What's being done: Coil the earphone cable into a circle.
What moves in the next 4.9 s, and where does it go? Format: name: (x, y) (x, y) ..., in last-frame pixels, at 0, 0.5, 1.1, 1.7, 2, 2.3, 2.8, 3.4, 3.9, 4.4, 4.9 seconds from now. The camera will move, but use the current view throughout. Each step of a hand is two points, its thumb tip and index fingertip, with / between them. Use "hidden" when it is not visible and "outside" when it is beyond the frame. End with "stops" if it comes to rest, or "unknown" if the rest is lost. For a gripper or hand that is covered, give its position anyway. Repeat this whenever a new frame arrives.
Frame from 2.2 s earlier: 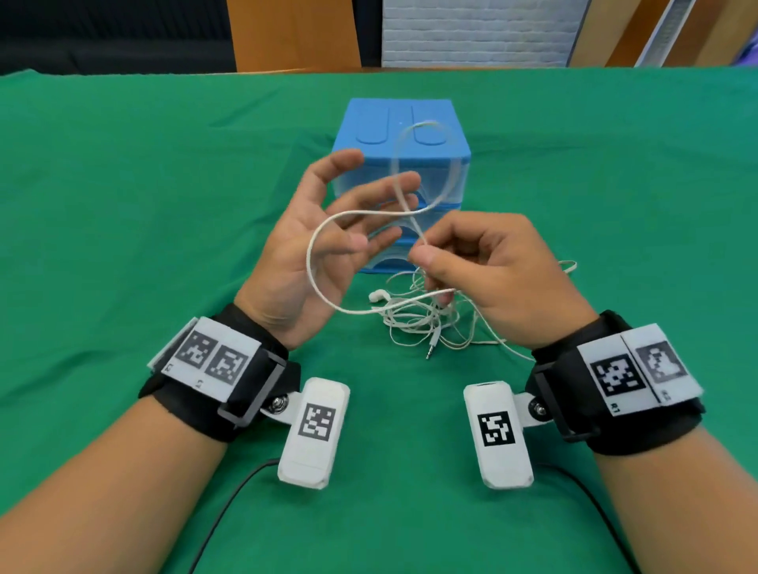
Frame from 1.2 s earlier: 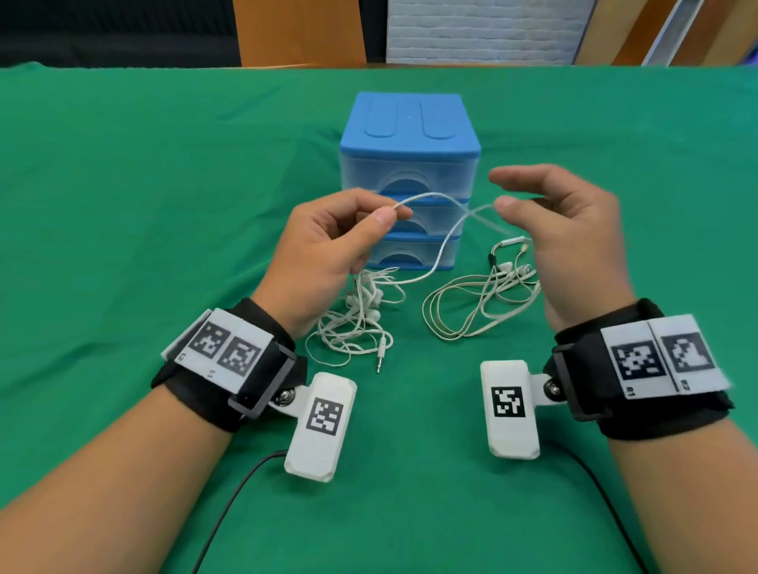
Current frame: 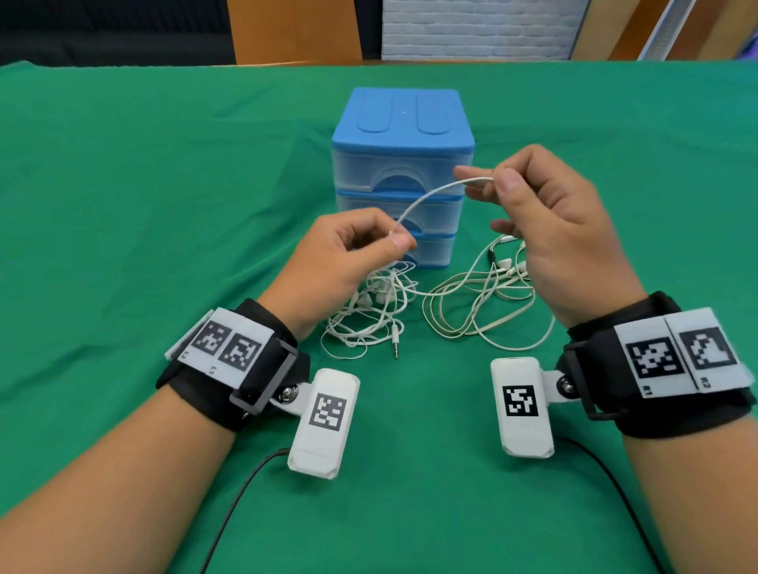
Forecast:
white earphones with thin cable: (438, 225) (465, 246) (438, 233) (450, 212) (451, 216) (456, 228) (427, 287) (435, 268) (429, 237) (437, 243) (434, 250)
white earphones with thick cable: (367, 310) (371, 301) (374, 283) (386, 266) (380, 274) (385, 285) (371, 295) (382, 304) (379, 284) (388, 287) (392, 281)
left hand: (404, 241)/(407, 250) (410, 285)/(414, 267) (405, 259)/(405, 245) (378, 235)/(382, 221) (365, 249)/(388, 223) (364, 272)/(411, 245) (358, 266)/(370, 267) (421, 288)/(425, 269) (387, 232)/(394, 238) (411, 257)/(423, 233) (404, 239)/(407, 240)
right hand: (499, 173)/(495, 195) (531, 191)/(528, 201) (463, 216)/(465, 228) (553, 153)/(554, 159) (569, 160)/(567, 168) (588, 156)/(591, 164) (459, 214)/(457, 232) (441, 236)/(439, 252) (456, 238)/(448, 253) (466, 237)/(441, 249) (472, 246)/(441, 258)

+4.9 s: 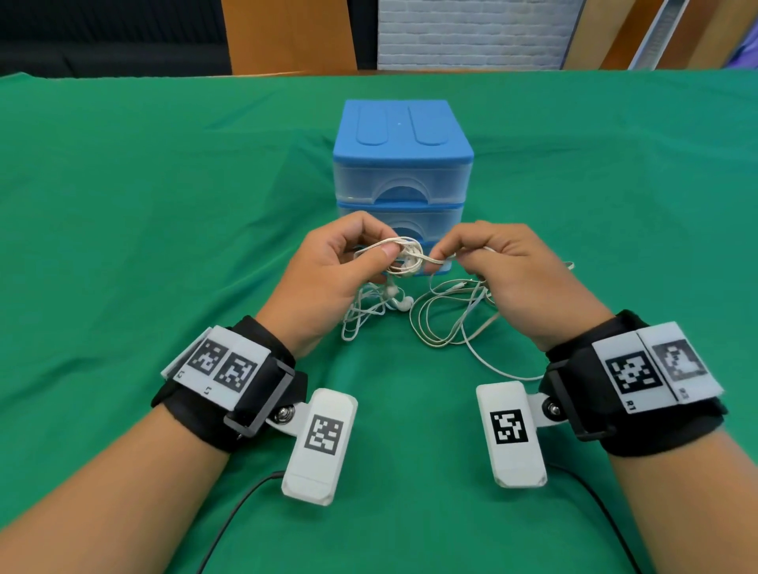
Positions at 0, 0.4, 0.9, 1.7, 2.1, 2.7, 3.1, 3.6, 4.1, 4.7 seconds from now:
white earphones with thin cable: (424, 260) (435, 255) (424, 267) (432, 254) (421, 243) (437, 242) (442, 290) (437, 255) (451, 253) (466, 278)
white earphones with thick cable: (379, 293) (378, 303) (379, 317) (394, 321) (361, 294) (366, 304) (370, 311) (371, 302) (381, 304) (398, 303)
left hand: (394, 250)/(397, 250) (403, 256)/(412, 236) (401, 264)/(405, 253) (398, 268)/(399, 251) (359, 241)/(363, 239) (372, 233)/(363, 230) (387, 243)/(374, 238) (361, 228)/(355, 203) (346, 207)/(395, 248) (371, 258)/(404, 224)
right hand: (461, 256)/(430, 269) (470, 259)/(456, 275) (431, 258)/(440, 269) (437, 248)/(435, 257) (462, 234)/(466, 256) (483, 222)/(498, 258) (449, 222)/(441, 202) (435, 245)/(432, 263) (477, 210)/(469, 235) (479, 208)/(471, 225)

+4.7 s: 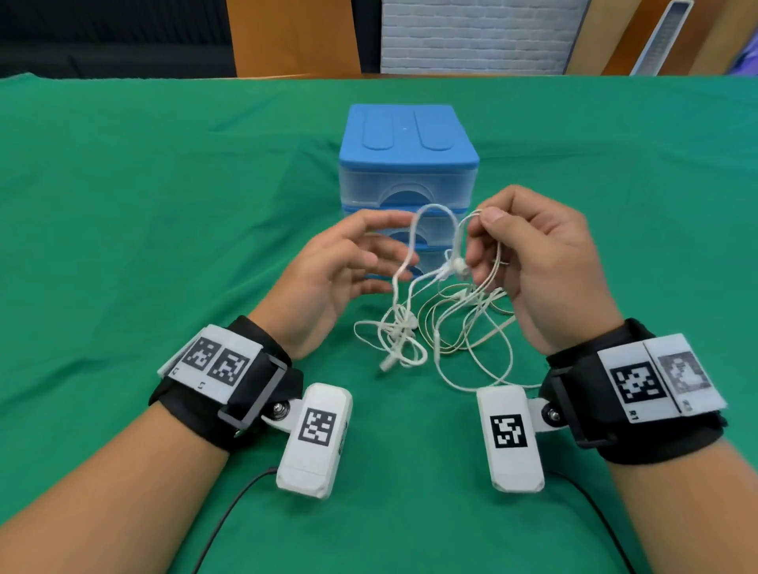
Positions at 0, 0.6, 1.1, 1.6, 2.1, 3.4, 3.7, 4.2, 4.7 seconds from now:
white earphones with thin cable: (471, 284) (470, 270) (474, 271) (451, 276) (450, 284) (445, 266) (446, 266) (444, 261) (444, 275)
white earphones with thick cable: (403, 308) (375, 305) (377, 307) (374, 307) (375, 313) stops
left hand: (376, 263)/(409, 228) (399, 265)/(407, 259) (419, 269)/(423, 257) (393, 248)/(398, 259) (404, 261)/(403, 259) (406, 247)/(403, 254) (421, 268)/(405, 257) (413, 258)/(397, 248) (406, 256)/(388, 248)
right hand: (485, 214)/(477, 231) (503, 206)/(496, 223) (508, 205)/(499, 216) (421, 268)/(432, 227) (434, 247)/(439, 264) (414, 273)/(429, 267) (426, 248)/(439, 260) (424, 253)/(438, 261) (448, 224)/(452, 256)

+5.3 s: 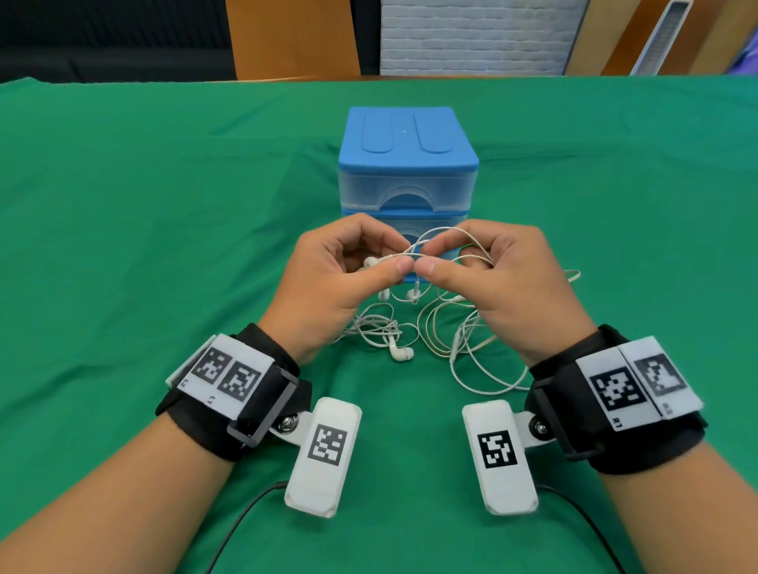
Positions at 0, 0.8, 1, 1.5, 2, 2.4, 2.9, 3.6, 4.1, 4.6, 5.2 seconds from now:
white earphones with thin cable: (438, 272) (446, 289) (450, 295) (449, 281) (459, 281) (440, 300) (452, 294) (438, 275) (439, 275) (440, 257) (412, 281)
white earphones with thick cable: (379, 322) (377, 323) (378, 331) (377, 328) (376, 326) (374, 330) (374, 336) (368, 329) (372, 339) (370, 335) (357, 325)
left hand: (412, 264)/(404, 250) (398, 263)/(414, 234) (417, 281)/(431, 254) (413, 271)/(403, 269) (403, 249)/(396, 254) (410, 257)/(404, 261) (406, 271)/(396, 283) (384, 235)/(384, 239) (421, 280)/(414, 239) (399, 264)/(403, 254) (363, 234)/(361, 212)
right hand: (419, 260)/(430, 262) (444, 249)/(460, 258) (453, 243)/(457, 254) (460, 242)/(461, 254) (474, 231)/(471, 243) (423, 255)/(419, 236) (476, 207)/(473, 238) (438, 250)/(441, 261) (447, 262)/(449, 272) (466, 245)/(455, 228) (440, 287)/(439, 217)

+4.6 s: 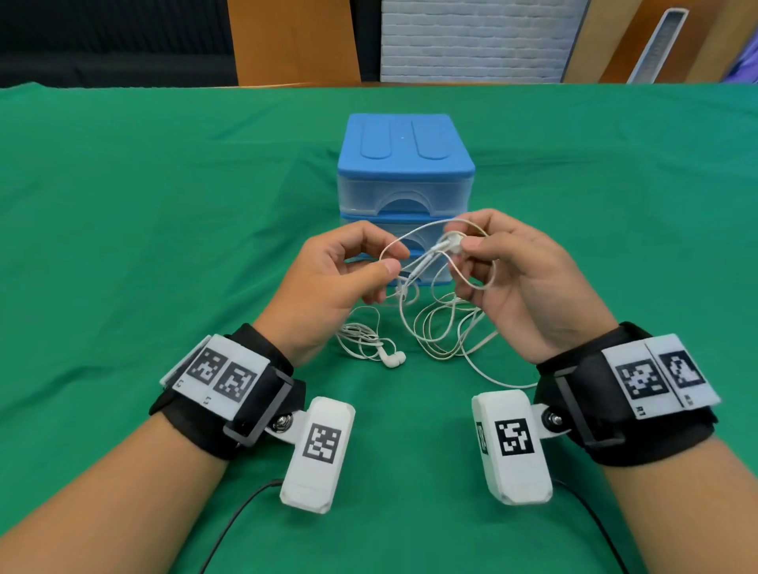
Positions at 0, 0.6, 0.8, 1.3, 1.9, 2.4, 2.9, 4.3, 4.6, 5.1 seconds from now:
white earphones with thin cable: (436, 260) (409, 284) (423, 272) (459, 246) (537, 249) (495, 287) (462, 300) (432, 331) (427, 331) (493, 288)
white earphones with thick cable: (367, 337) (355, 327) (354, 332) (354, 333) (346, 328) (355, 339) (355, 339) (355, 339) (349, 344) (344, 337)
cream-white earphones: (454, 325) (454, 325) (454, 325) (454, 325) (454, 325) (454, 325) (454, 325) (454, 325) (460, 305) (471, 286)
left hand: (397, 268)/(400, 257) (361, 238)/(359, 216) (346, 231)/(345, 223) (363, 238)/(358, 253) (348, 230)/(370, 250) (343, 218)/(347, 220) (406, 271)/(421, 263) (360, 253)/(372, 246) (358, 293)/(362, 291) (348, 280)/(351, 277)
right hand: (461, 249)/(451, 232) (436, 290)/(436, 222) (447, 274)/(450, 240) (531, 197)/(493, 223) (600, 162)/(564, 153) (496, 232)/(455, 245) (469, 220)/(466, 260) (403, 371)/(393, 314) (421, 394)/(406, 337) (489, 334)/(473, 304)

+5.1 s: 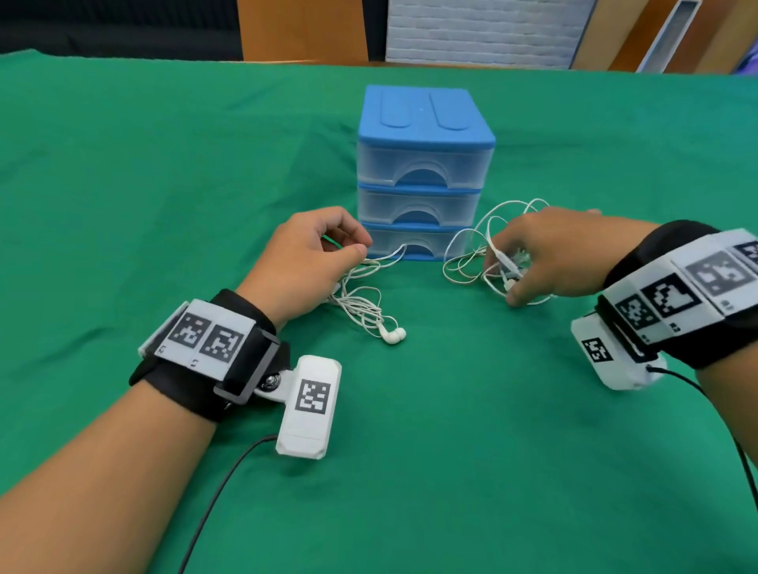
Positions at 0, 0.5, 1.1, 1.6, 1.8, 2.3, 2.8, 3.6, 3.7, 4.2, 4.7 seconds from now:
white earphones with thin cable: (507, 260) (511, 291) stops
white earphones with thick cable: (365, 298) (371, 305) (392, 295) (402, 202) (391, 193) (398, 235) (398, 276) (400, 294) (397, 293) (399, 291) (389, 273)
cream-white earphones: (486, 258) (567, 233) stops
left hand: (364, 250)/(368, 246) (370, 286)/(374, 259) (398, 286)/(396, 247) (357, 213)/(366, 216) (347, 206)/(363, 196) (378, 219)/(395, 244) (403, 261)/(397, 250) (393, 276)/(427, 277) (389, 275)/(424, 276) (384, 283)/(415, 295) (372, 253)/(401, 237)
right hand: (501, 306)/(486, 276) (441, 260)/(447, 255) (421, 227)/(428, 251) (541, 170)/(531, 189) (542, 159)/(541, 180) (490, 179)/(480, 200) (463, 204)/(453, 224) (442, 249)/(423, 250) (441, 249)/(420, 245) (444, 240)/(419, 239) (442, 250)/(431, 221)

